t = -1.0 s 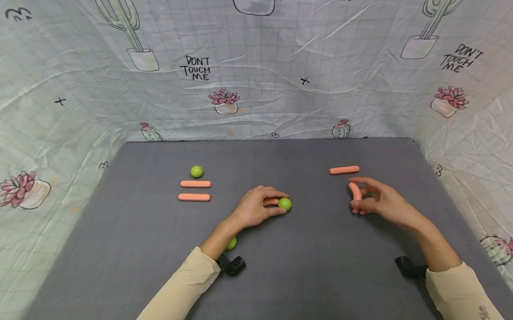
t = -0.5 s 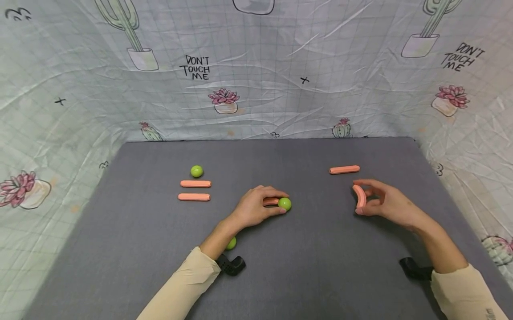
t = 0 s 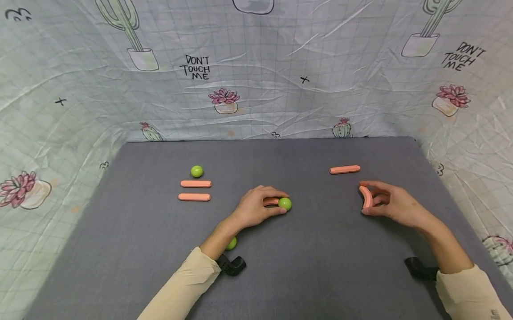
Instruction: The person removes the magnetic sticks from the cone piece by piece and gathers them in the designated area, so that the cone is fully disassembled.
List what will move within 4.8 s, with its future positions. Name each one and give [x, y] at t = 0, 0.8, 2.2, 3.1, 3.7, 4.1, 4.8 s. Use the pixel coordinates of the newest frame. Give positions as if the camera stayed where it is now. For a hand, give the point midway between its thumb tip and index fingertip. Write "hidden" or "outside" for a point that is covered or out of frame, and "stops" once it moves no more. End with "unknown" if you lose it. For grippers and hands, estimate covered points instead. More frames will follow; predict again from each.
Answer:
left hand: [287, 205] [286, 205] [275, 204] [270, 205] stops
right hand: [360, 198] [366, 193] [341, 187] [307, 196] [288, 206] [283, 208] [280, 213]

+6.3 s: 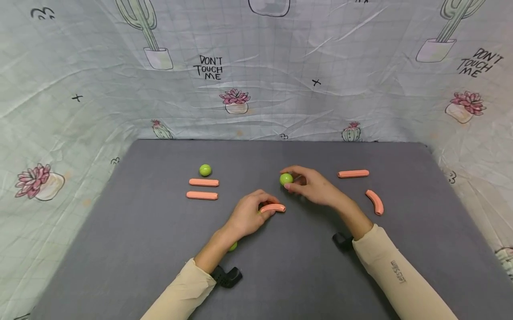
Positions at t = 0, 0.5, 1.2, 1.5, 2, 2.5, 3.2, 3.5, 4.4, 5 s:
green magnetic ball: [286, 180] [269, 175] [252, 169] [245, 166] stops
curved pink magnetic stick: [273, 206] [272, 207] [273, 210] [273, 210] [273, 210] [273, 211] [274, 211] [274, 211] [274, 211] [280, 218]
left hand: [277, 208] [277, 209] [277, 211] [277, 212] [277, 211] [277, 212] [276, 213] [274, 215] [264, 221] [266, 219]
right hand: [281, 181] [266, 177] [249, 170] [242, 168] [241, 168] [245, 168] [262, 173] [269, 179] [275, 207] [275, 215]

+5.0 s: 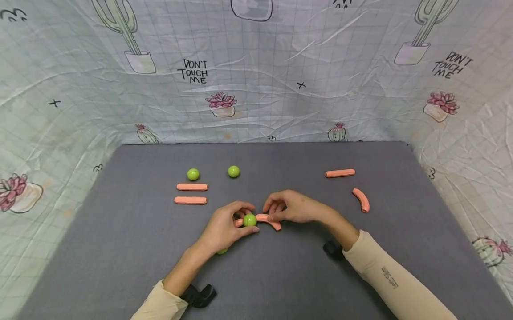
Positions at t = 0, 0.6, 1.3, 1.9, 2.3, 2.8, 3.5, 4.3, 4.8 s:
curved pink magnetic stick: [269, 220] [272, 221] [277, 218] [287, 204] [296, 202] [309, 200] [326, 197] [344, 195] [354, 194]
right hand: [265, 217] [265, 218] [267, 220] [279, 204] [287, 201] [299, 205] [317, 201] [335, 197] [345, 196]

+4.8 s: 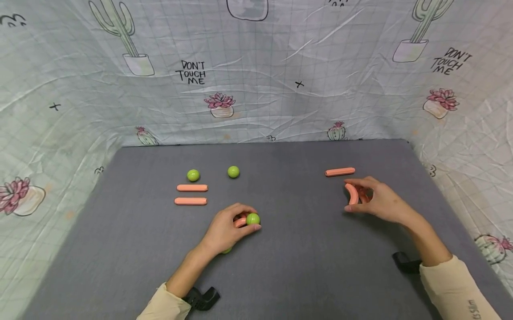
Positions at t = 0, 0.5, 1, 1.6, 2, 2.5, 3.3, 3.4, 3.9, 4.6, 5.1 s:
left hand: [258, 222] [258, 223] [258, 222] [258, 223] [258, 222] [256, 222] [247, 225] stops
right hand: [345, 195] [347, 196] [348, 199] [348, 200] [346, 197] [338, 193] [305, 199] [299, 201] [276, 215] [255, 225] [251, 228]

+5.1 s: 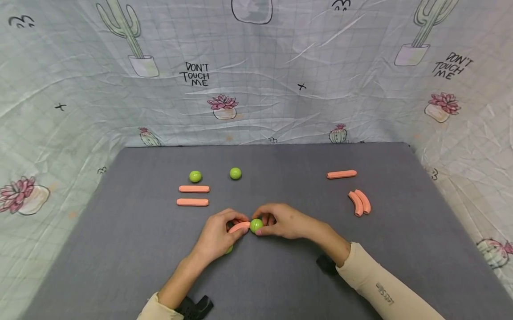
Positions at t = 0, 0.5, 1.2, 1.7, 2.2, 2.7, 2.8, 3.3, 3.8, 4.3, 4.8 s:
green magnetic ball: [256, 226] [259, 224] [260, 223] [263, 222] [262, 207] [256, 196] [255, 193] [248, 189] [242, 186] stops
right hand: [252, 229] [256, 227] [255, 226] [258, 226] [258, 210] [253, 198] [252, 195] [245, 191] [240, 188] stops

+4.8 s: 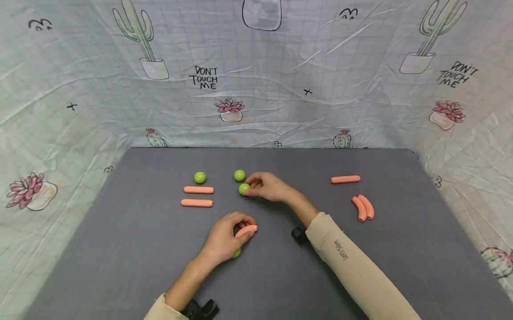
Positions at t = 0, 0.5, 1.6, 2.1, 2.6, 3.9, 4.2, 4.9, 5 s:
curved pink magnetic stick: [244, 230] [245, 230] [245, 233] [248, 233] [261, 231] [268, 232] stops
green magnetic ball: [236, 252] [236, 252] [235, 253] [235, 247] [242, 236] [247, 234] stops
left hand: [253, 230] [255, 230] [248, 237] [246, 246] [252, 236] stops
right hand: [242, 190] [249, 191] [266, 204] [268, 211] [264, 224] [262, 235] stops

